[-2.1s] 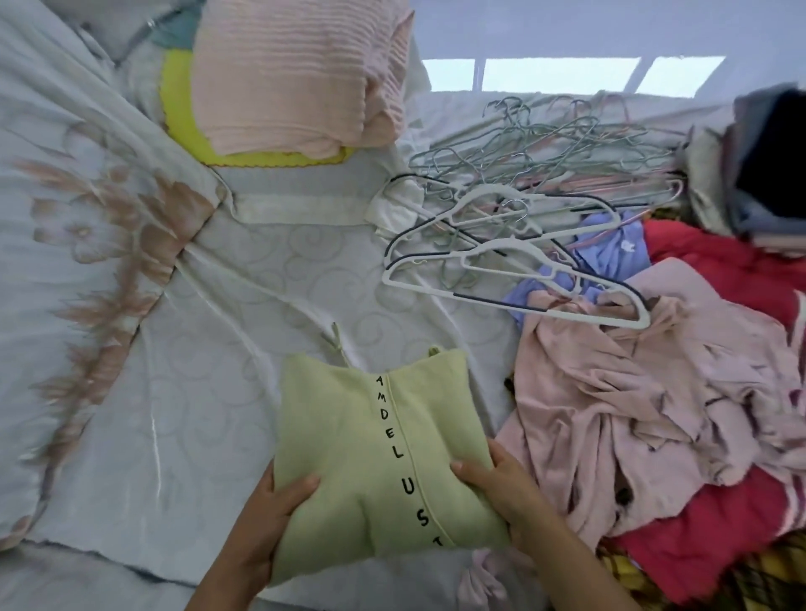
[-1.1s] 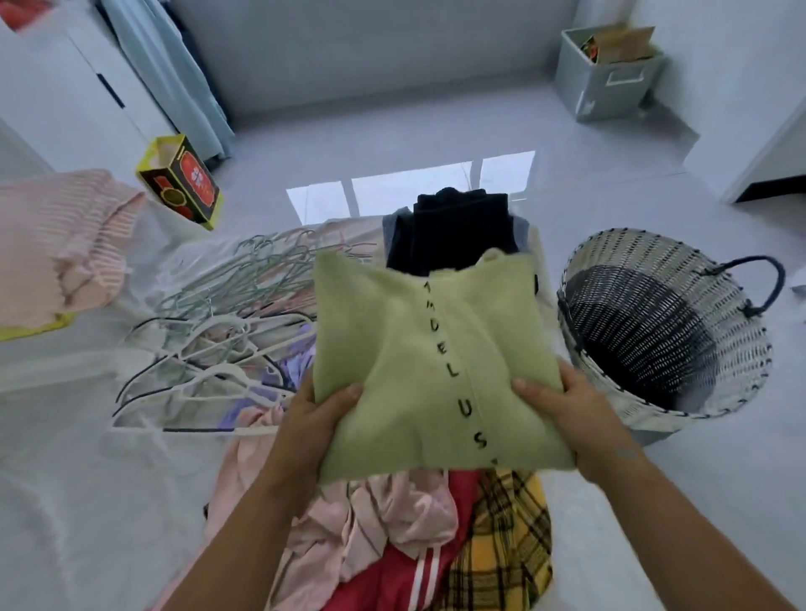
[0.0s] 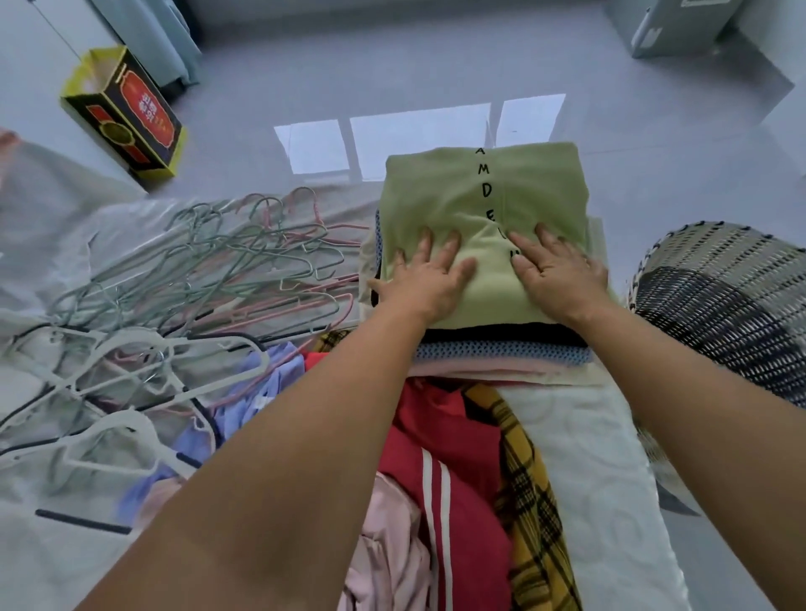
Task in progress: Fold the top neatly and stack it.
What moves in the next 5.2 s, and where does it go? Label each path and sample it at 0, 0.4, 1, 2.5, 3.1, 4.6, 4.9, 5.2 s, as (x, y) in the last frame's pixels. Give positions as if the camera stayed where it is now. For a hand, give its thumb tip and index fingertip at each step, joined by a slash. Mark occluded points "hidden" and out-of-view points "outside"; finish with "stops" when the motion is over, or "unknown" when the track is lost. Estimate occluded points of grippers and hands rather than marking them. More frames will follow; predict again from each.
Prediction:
green sweatshirt with black letters: (485, 233) (498, 245) stops
left hand: (470, 256)/(453, 231) (318, 366)/(309, 350) outside unknown
right hand: (514, 254)/(508, 228) (541, 282)/(542, 246) outside/(348, 609) unknown

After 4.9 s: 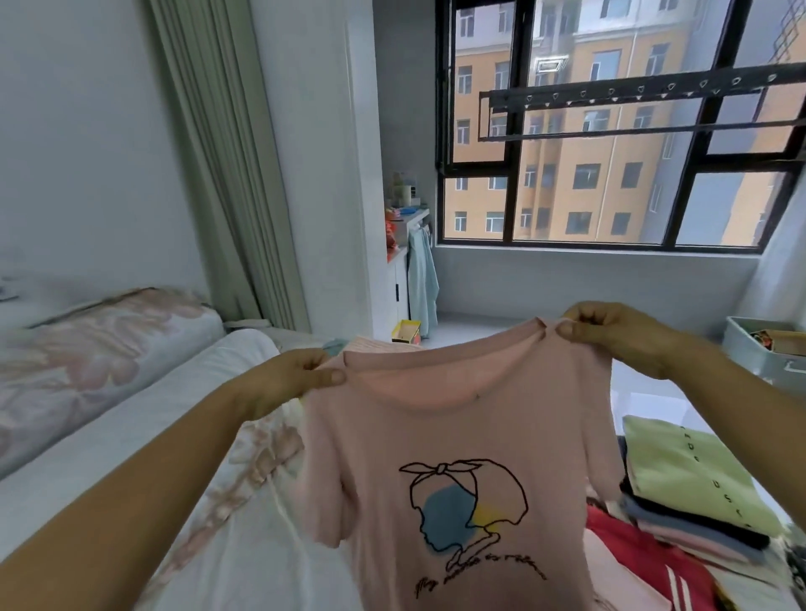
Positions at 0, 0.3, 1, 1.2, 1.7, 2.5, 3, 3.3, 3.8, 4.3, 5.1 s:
pink T-shirt with head print: (460, 485) (457, 481) (350, 484) (322, 424) (322, 413) (343, 600) outside (340, 593) (346, 608) (352, 604) (354, 584)
left hand: (355, 381)/(335, 382) (356, 385)/(349, 406) (268, 399)/(254, 402) (260, 356)/(243, 361) (261, 428)/(254, 430) outside outside outside outside outside (273, 523)/(272, 535)
right hand: (553, 324)/(557, 336) (547, 330)/(550, 346) (430, 360)/(429, 364) (407, 332)/(405, 331) (399, 412)/(392, 412) outside unknown

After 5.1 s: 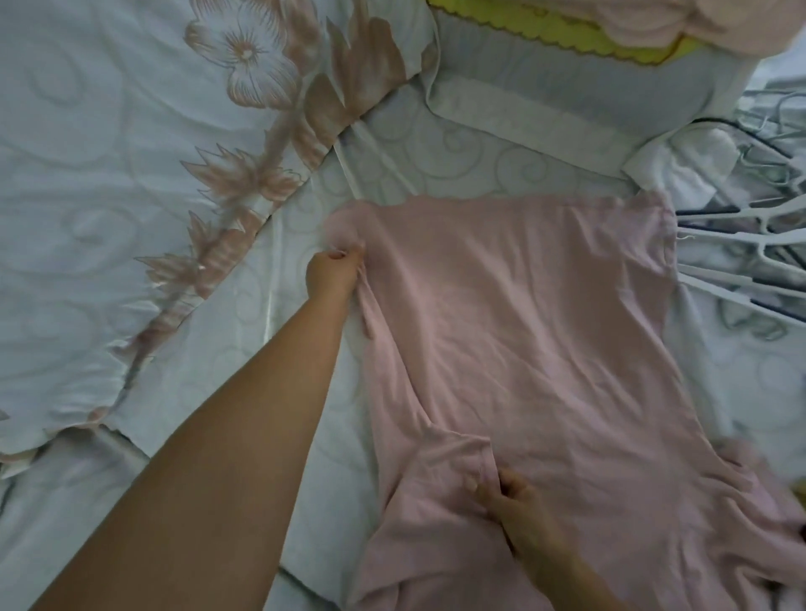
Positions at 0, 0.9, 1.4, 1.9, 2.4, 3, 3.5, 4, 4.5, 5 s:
pink T-shirt with head print: (535, 409) (561, 424) (561, 426) (546, 424) (563, 438) (515, 423) (491, 418) (490, 418) (505, 465) (482, 301)
left hand: (359, 248)/(360, 270) (452, 524)/(449, 515) outside/(422, 595) (502, 485)/(491, 499) (601, 474)/(638, 484) (537, 492)/(553, 492) (472, 552)/(443, 497) (437, 565)/(395, 541) (435, 578)/(414, 566) (419, 342)/(399, 358)
right hand: (457, 493)/(454, 480) (519, 537)/(523, 530) (539, 536)/(549, 526) (744, 504)/(770, 515) (627, 532)/(624, 564) (605, 238)/(603, 228) (581, 451)/(585, 439) (589, 602)/outside (616, 556)/(622, 573) (591, 318)/(596, 340)

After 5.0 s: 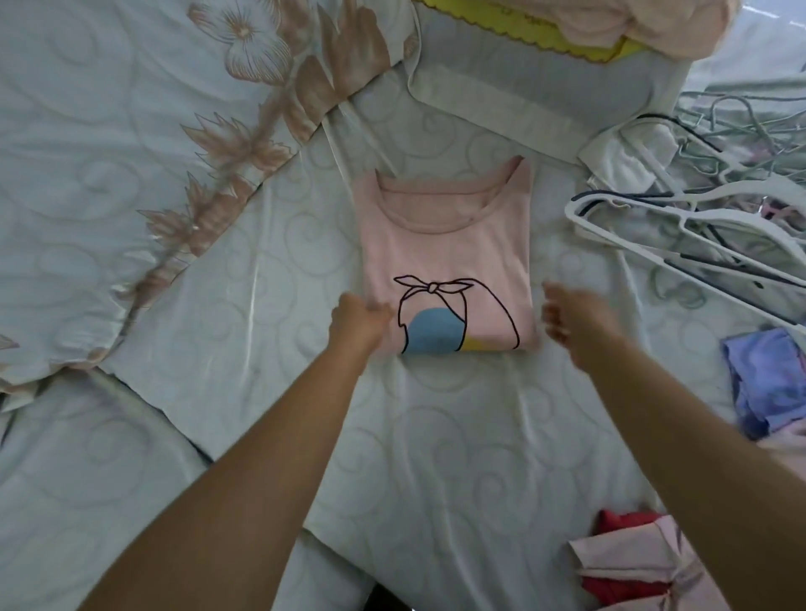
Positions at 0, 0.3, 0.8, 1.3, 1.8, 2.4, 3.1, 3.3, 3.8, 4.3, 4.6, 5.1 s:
pink T-shirt with head print: (447, 265) (445, 271) (445, 319) (454, 386) (705, 578) outside outside outside outside outside stops
pink hooded zip jacket: (655, 561) (655, 561) (655, 561) (655, 561) (655, 561) (655, 561) (655, 561) (655, 561) (655, 561) outside outside outside
left hand: (390, 299)/(373, 314) (385, 331)/(377, 336) (375, 339)/(379, 352) (385, 392)/(401, 383) outside/(733, 584) outside outside outside outside outside outside unknown
right hand: (540, 281)/(541, 299) (506, 340)/(512, 343) (502, 357)/(502, 369) (537, 429)/(522, 423) outside unknown

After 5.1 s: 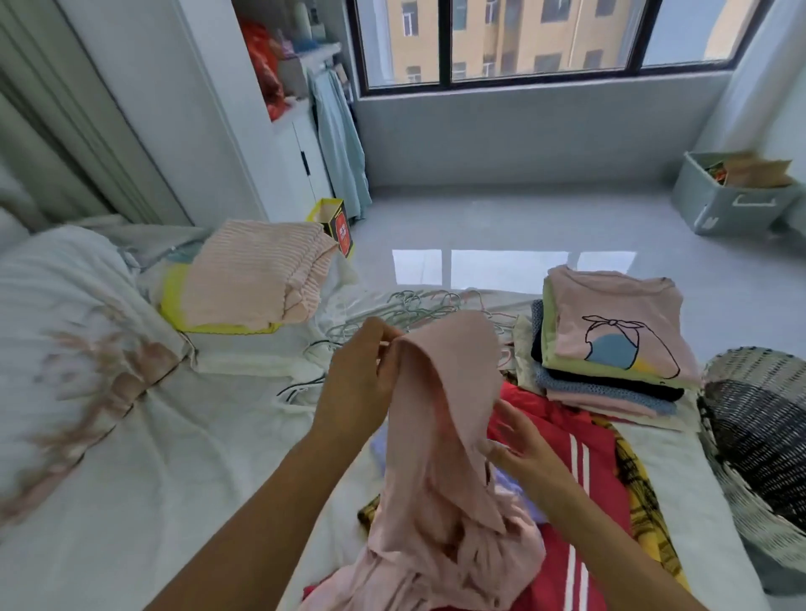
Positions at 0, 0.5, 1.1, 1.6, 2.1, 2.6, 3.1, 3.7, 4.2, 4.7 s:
pink hooded zip jacket: (441, 479) (369, 534) outside outside outside outside (75, 560) (191, 526) (212, 548) (188, 532)
left hand: (397, 337)/(401, 342) (80, 105)/(34, 172) (99, 457)/(145, 381) outside outside unknown
right hand: (468, 442)/(484, 398) (377, 343)/(381, 311) unknown

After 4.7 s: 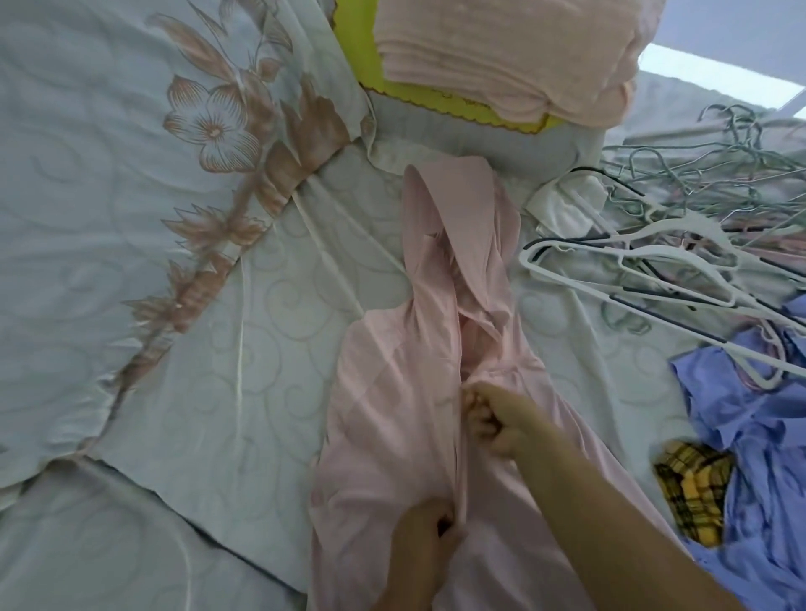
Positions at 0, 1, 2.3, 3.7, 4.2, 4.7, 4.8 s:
pink hooded zip jacket: (447, 441) (479, 437) (498, 449) hidden (485, 436) (466, 459) (467, 457)
left hand: (470, 532)/(473, 521) (392, 340)/(383, 341) (292, 262)/(293, 286) unknown
right hand: (461, 396)/(470, 395) (619, 395)/(614, 400) (782, 294)/(704, 282) unknown

